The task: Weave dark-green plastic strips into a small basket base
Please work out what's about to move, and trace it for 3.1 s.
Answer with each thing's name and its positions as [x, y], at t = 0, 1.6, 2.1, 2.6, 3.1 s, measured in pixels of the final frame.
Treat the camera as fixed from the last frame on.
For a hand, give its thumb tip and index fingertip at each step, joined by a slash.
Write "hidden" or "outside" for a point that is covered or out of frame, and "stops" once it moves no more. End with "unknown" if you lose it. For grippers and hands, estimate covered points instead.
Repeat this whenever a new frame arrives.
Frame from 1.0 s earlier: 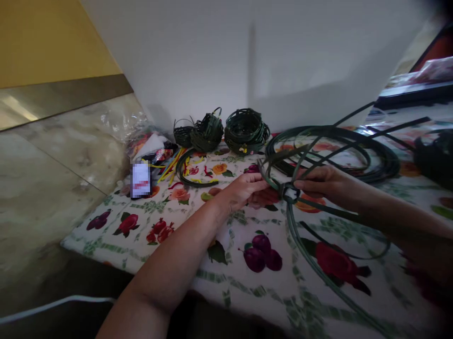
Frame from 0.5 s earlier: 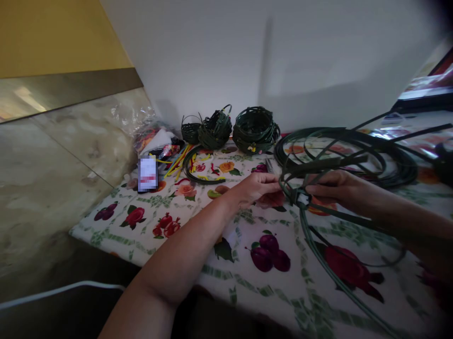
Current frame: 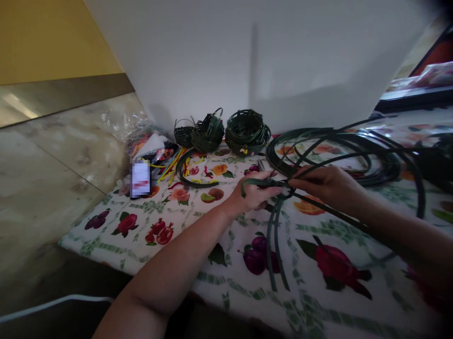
left hand: [284, 189]/[281, 180] [274, 180]/[274, 178] [280, 183]/[275, 183] [285, 187]/[278, 185] [282, 190]/[277, 190]

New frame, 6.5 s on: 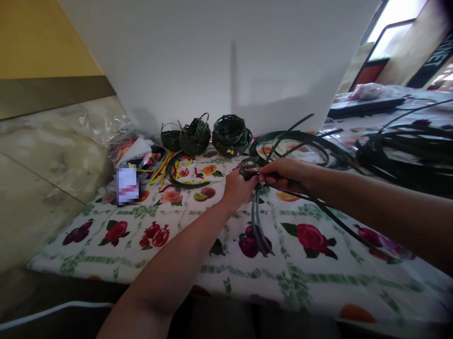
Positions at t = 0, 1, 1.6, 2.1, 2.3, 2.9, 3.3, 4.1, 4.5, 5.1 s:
dark-green woven basket base with long plastic strips: [260, 179] [258, 177] [258, 181] [268, 186] [270, 187] [267, 186] [264, 183] [268, 186] [274, 192] [267, 184]
left hand: [258, 176]/[259, 175] [260, 177]/[258, 181] [258, 182]/[259, 187] [267, 189]/[270, 192] [269, 190]/[275, 193] [268, 189]/[270, 193] [270, 186]/[270, 188] [269, 189]/[283, 186] [270, 196]/[282, 196] [267, 183]/[270, 180]
right hand: [253, 170]/[264, 174] [263, 171]/[265, 180] [264, 181]/[267, 187] [266, 188]/[277, 193] [268, 189]/[282, 195] [270, 187]/[281, 193] [274, 181]/[280, 191] [274, 186]/[286, 202] [273, 197]/[284, 206] [272, 184]/[279, 198]

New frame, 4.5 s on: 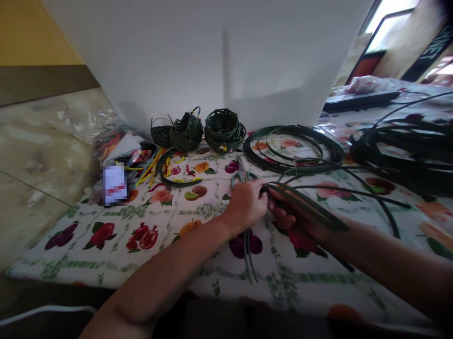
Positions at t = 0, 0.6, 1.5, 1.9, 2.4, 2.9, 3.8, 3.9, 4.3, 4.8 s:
dark-green woven basket base with long plastic strips: [265, 190] [258, 182] [258, 175] [260, 173] [260, 178] [261, 178] [271, 181] [272, 184] [270, 200] [270, 198]
left hand: [262, 194]/[273, 194] [259, 181]/[262, 178] [254, 171]/[253, 170] [256, 170]/[252, 168] [262, 174]/[254, 170] [263, 176]/[252, 171] [254, 177]/[255, 173] [254, 175]/[255, 175] [269, 195]/[265, 196] [264, 182]/[262, 191]
right hand: [264, 195]/[276, 204] [263, 181]/[270, 197] [262, 171]/[266, 176] [260, 170]/[273, 178] [259, 174]/[267, 178] unknown

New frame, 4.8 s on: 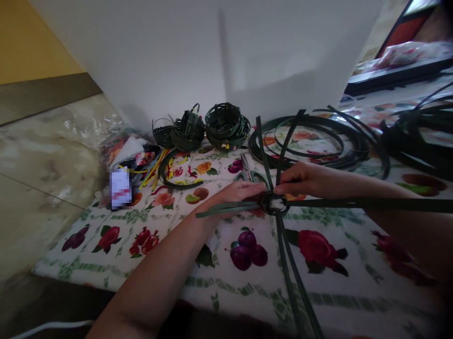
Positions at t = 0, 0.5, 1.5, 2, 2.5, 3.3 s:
dark-green woven basket base with long plastic strips: [275, 203] [272, 184] [262, 187] [257, 174] [266, 180] [256, 171]
left hand: [269, 185]/[267, 194] [272, 198]/[273, 185] [265, 174]/[258, 177] [262, 166]/[253, 168] [274, 174]/[261, 171] [258, 164]/[251, 165]
right hand: [272, 193]/[298, 194] [272, 176]/[296, 185] [307, 137]/[300, 154] [292, 160]/[288, 166] [311, 130]/[300, 134] [264, 160]/[272, 165]

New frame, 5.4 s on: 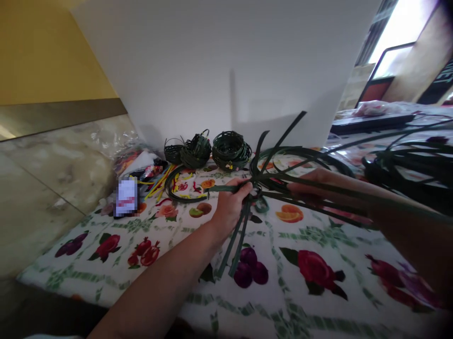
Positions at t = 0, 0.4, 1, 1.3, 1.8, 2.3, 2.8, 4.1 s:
dark-green woven basket base with long plastic strips: [255, 190] [259, 197] [258, 194] [259, 197] [255, 197] [249, 195] [251, 201] [250, 197]
left hand: [256, 181]/[250, 181] [262, 186]/[255, 187] [256, 185]/[253, 185] [261, 187]/[255, 191] [258, 187]/[250, 192] [253, 184]/[246, 187] [259, 196]/[251, 195] [257, 191]/[248, 191]
right hand: [285, 179]/[296, 184] [273, 180]/[274, 183] [260, 190]/[277, 198] [259, 194]/[270, 201] [262, 193]/[263, 189] [304, 166]/[314, 175] [324, 161]/[319, 161] [310, 160]/[327, 172]

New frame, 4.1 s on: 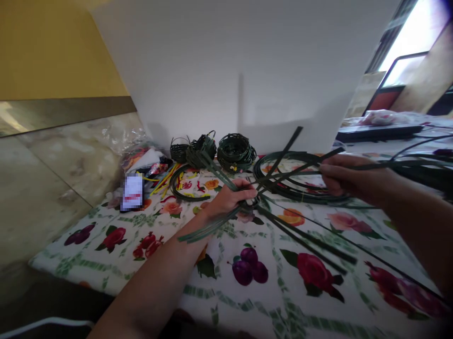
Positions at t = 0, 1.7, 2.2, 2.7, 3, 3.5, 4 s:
dark-green woven basket base with long plastic strips: [254, 199] [259, 204] [256, 208] [253, 196] [259, 200] [259, 203] [262, 206]
left hand: [261, 193]/[252, 193] [268, 196]/[259, 198] [266, 200]/[258, 199] [259, 186]/[251, 189] [266, 192]/[256, 194] [267, 196]/[258, 198] [269, 199]/[260, 201]
right hand: [315, 166]/[331, 179] [345, 152]/[351, 152] [341, 154]/[343, 162] [294, 169]/[306, 184] [296, 171]/[305, 184] [292, 176]/[297, 182] [277, 194]/[276, 196]

